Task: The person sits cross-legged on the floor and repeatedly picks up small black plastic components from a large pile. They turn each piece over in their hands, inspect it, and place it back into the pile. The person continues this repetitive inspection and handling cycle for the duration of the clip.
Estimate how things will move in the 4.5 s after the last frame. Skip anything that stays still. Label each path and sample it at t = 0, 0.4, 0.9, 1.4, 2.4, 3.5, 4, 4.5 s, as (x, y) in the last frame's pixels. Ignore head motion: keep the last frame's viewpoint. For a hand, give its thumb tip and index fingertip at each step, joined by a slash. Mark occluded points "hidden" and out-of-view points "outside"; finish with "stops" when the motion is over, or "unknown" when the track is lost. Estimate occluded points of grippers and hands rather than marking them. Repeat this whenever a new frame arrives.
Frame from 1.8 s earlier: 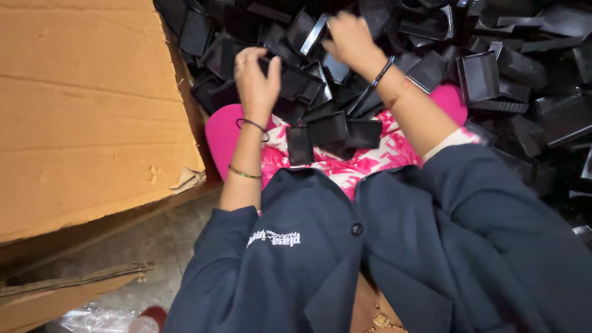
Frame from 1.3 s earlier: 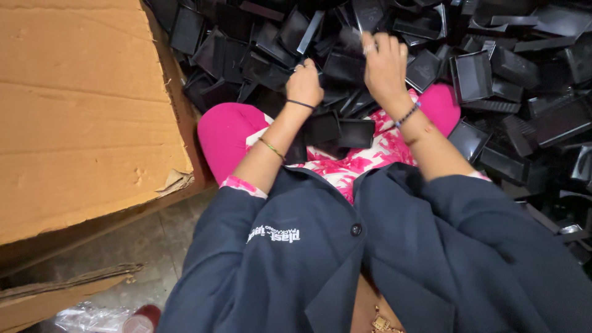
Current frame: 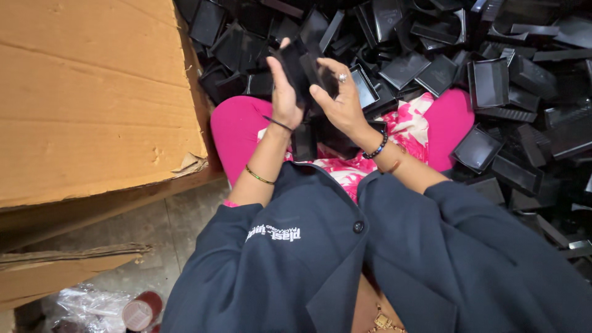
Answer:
black plastic case lid: (316, 76) (315, 71) (316, 84) (344, 67) (379, 46) hidden hidden hidden
left hand: (267, 60)/(287, 38) (292, 65)/(301, 44) (296, 87)/(279, 57) (288, 98)/(301, 70) (298, 48)/(304, 15) (284, 25)/(279, 11) (280, 148)/(277, 145) (221, 247)/(209, 240)
right hand: (314, 90)/(321, 63) (309, 93)/(315, 64) (316, 94)/(319, 70) (324, 55)/(345, 16) (373, 68)/(381, 39) (328, 59)/(331, 56) unknown

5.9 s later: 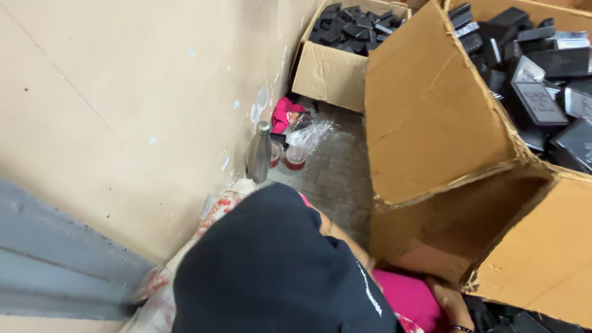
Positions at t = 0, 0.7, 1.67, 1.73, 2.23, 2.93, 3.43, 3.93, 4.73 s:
left hand: (381, 264)/(395, 249) (392, 292)/(402, 256) (401, 325)/(425, 299) outside/(430, 324) outside outside outside outside outside
right hand: (426, 268)/(426, 268) (424, 270)/(427, 266) outside outside outside outside outside outside outside

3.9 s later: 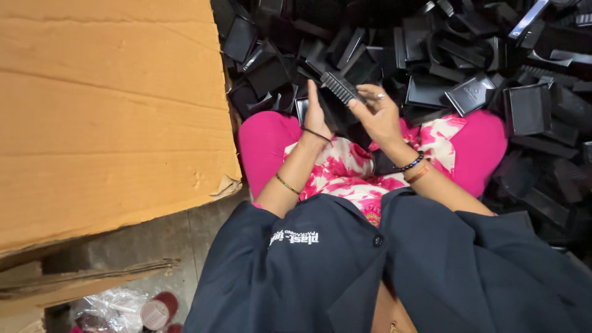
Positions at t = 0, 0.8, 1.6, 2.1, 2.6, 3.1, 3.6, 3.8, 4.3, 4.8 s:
ribbed black plastic case: (339, 94) (333, 109) hidden hidden hidden hidden hidden hidden hidden hidden
black plastic case half: hidden hidden hidden hidden hidden (402, 48) (339, 89) (327, 83) (301, 89) (325, 126)
left hand: (311, 80)/(339, 77) (304, 82)/(326, 83) (305, 72)/(315, 70) (297, 87)/(298, 89) (319, 95)/(318, 96) (338, 58)/(335, 47) (340, 82)/(345, 57) (327, 75)/(333, 55) (299, 75)/(293, 58) (325, 101)/(326, 94)
right hand: (351, 103)/(356, 86) (334, 134)/(339, 101) outside (494, 21)/(494, 19) outside (424, 56)/(412, 45) (438, 15)/(447, 6) outside outside (397, 75)/(397, 72)

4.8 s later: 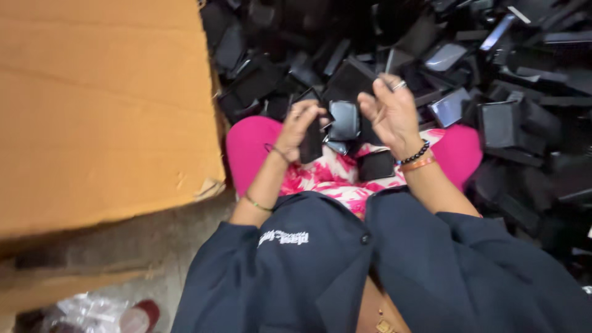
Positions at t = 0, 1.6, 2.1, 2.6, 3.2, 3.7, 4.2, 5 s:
black plastic case half: hidden (312, 119) (312, 119) (312, 111) (304, 136) (314, 128) (312, 106) (307, 108)
black plastic case lid: hidden hidden hidden hidden (350, 90) (323, 102) (319, 108) (316, 107)
left hand: (311, 108)/(312, 101) (282, 99)/(275, 89) (292, 108)/(284, 97) (294, 109)/(282, 96) (301, 112)/(301, 109) (296, 91)/(320, 81) (290, 94)/(305, 75) (279, 95)/(297, 75)

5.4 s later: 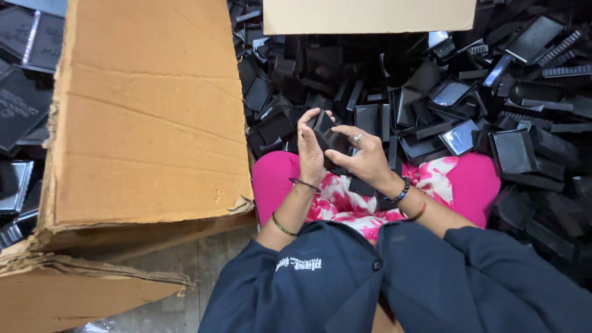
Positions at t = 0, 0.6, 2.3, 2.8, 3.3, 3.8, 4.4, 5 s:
black plastic case half: hidden hidden hidden hidden (363, 135) (300, 143) (301, 140) (288, 163)
left hand: (303, 128)/(316, 110) (300, 125)/(322, 111) (274, 136)/(286, 127) (312, 141)/(310, 138) (364, 138)/(374, 114) (290, 129)/(301, 114) (291, 122)/(293, 115) (280, 146)/(277, 138)

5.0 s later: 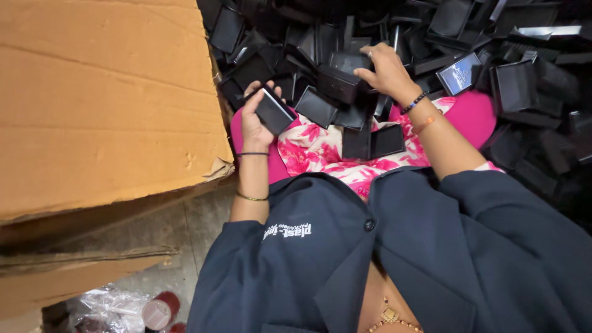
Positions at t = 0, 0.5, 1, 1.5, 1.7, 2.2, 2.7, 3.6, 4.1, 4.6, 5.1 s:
black plastic case half: (271, 111) (281, 113) (303, 105) (305, 91) (311, 93) (308, 88) hidden hidden hidden hidden hidden
black plastic lid with logo: (352, 67) (363, 63) (373, 46) (376, 51) stops
black plastic case half: hidden hidden hidden hidden hidden hidden (323, 83) (286, 98) (316, 72) (321, 72) (322, 74)
black plastic case lid: hidden hidden hidden hidden hidden hidden hidden (313, 47) (328, 51) (328, 64) (329, 68)
left hand: (260, 92)/(256, 83) (273, 88)/(271, 86) (285, 72)/(300, 76) (267, 63)/(296, 53) (273, 61)/(302, 52) (308, 74)/(299, 50) (283, 64)/(274, 55) (271, 71)/(267, 62) (310, 47)/(320, 44) (277, 47)/(314, 36) (274, 48)/(310, 35)
right hand: (355, 72)/(362, 51) (363, 70)/(370, 68) (358, 64)/(371, 45) (326, 101)/(326, 70) (319, 108)/(318, 76) (324, 99)/(320, 80) (333, 25)/outside (310, 40)/(315, 21) (329, 80)/(347, 41) (326, 97)/(332, 57) (328, 100)/(334, 61)

